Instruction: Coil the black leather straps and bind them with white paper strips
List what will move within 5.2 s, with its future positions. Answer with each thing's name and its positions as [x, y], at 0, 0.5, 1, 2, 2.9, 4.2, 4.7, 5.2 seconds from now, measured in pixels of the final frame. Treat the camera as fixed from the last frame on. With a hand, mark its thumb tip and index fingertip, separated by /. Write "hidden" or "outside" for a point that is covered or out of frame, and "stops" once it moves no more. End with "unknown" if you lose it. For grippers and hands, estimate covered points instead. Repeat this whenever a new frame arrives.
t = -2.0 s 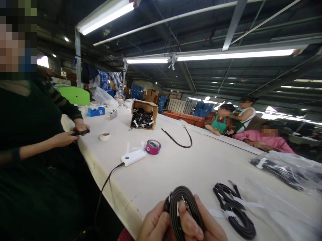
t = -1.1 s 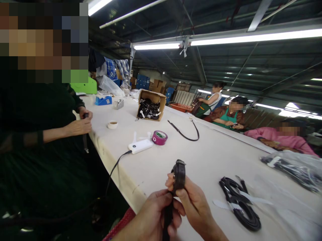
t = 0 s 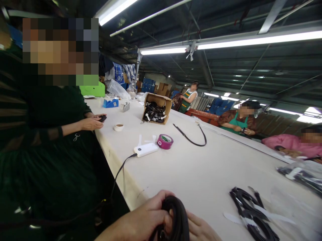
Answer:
black leather strap: [175, 218] [176, 214] [177, 203] [180, 204] [180, 207] hidden hidden [180, 186]
white paper strip: [154, 139] [154, 139] [154, 139] [154, 139] [154, 139] hidden [161, 132] [221, 211]
left hand: [171, 221]/[177, 203] [177, 201]/[186, 178] [177, 191]/[184, 172] [179, 189]/[179, 190] [175, 195]/[177, 188] [113, 112]/[115, 118] [160, 155]/[160, 151] [170, 178]/[175, 168]
right hand: outside/[165, 227] [183, 203]/[176, 182] [184, 192]/[179, 189] [185, 192]/[177, 186] [182, 196]/[179, 193] unknown

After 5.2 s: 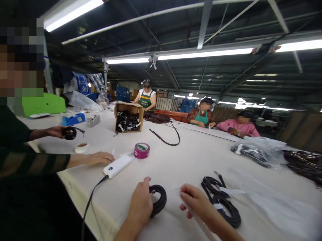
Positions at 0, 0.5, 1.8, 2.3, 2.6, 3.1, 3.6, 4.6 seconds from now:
black leather strap: [157, 199] [164, 207] [167, 209] [166, 206] [164, 209] [159, 195] [159, 195] [165, 203]
white paper strip: [194, 213] [161, 205] [154, 189] [163, 233] [161, 234] [156, 227] [154, 219] [167, 198]
left hand: [146, 195]/[150, 180] [153, 201]/[154, 182] [157, 205]/[164, 193] [157, 203]/[160, 193] [157, 204]/[162, 198] [154, 194]/[156, 188] [155, 194]/[155, 186] [156, 201]/[160, 195]
right hand: [178, 195]/[178, 198] [162, 201]/[164, 204] [162, 196]/[161, 192] [175, 200]/[176, 202] [165, 205]/[165, 213] [174, 235]/[159, 226] [160, 220]/[159, 226] [168, 204]/[166, 195]

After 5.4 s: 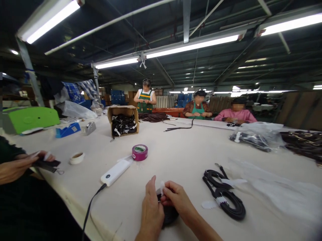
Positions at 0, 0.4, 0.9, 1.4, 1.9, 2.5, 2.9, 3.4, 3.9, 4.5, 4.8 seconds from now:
left hand: [156, 204]/[154, 179] [157, 204]/[153, 184] [157, 204]/[159, 192] [158, 205]/[159, 196] [159, 205]/[160, 196] [158, 202]/[161, 193] [156, 202]/[160, 194] [156, 199]/[159, 191] [156, 194]/[158, 189] [155, 195]/[158, 195] [155, 195]/[159, 197]
right hand: [161, 188]/[162, 192] [162, 195]/[162, 194] [163, 195]/[162, 195] [163, 194]/[161, 195] [160, 193]/[160, 196] [162, 193]/[161, 191] [162, 193]/[161, 188] [162, 190]/[160, 187] [164, 190]/[158, 184] [160, 187]/[157, 189] [159, 188]/[159, 191]

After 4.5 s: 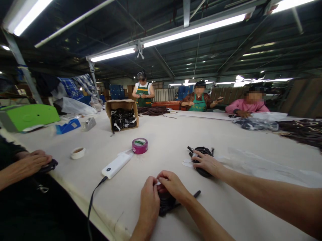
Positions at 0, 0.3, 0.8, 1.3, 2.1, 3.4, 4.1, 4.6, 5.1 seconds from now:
white paper strip: [158, 182] [161, 177] [160, 179] [163, 183] [164, 179] [159, 179] [158, 179] [159, 182] [159, 184]
left hand: [154, 186]/[158, 186] [155, 186]/[159, 188] [166, 200]/[163, 188] [164, 218]/[169, 201] [159, 211]/[169, 202] [153, 183]/[157, 185] [153, 183]/[157, 187] [163, 217]/[162, 193] [152, 185]/[157, 186]
right hand: [160, 179]/[157, 181] [159, 179]/[159, 182] [161, 172]/[161, 176] [163, 171]/[163, 175] [170, 171]/[168, 172] [163, 185]/[163, 187] [161, 184]/[162, 188] [165, 181]/[164, 184] [161, 188]/[161, 189]

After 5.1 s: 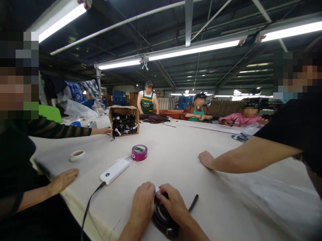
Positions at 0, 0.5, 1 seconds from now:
black leather strap: [165, 214] [164, 208] [163, 205]
white paper strip: [157, 192] [168, 183] [203, 204]
right hand: [160, 197]/[159, 198] [168, 182]/[170, 187] [194, 181]/[197, 183]

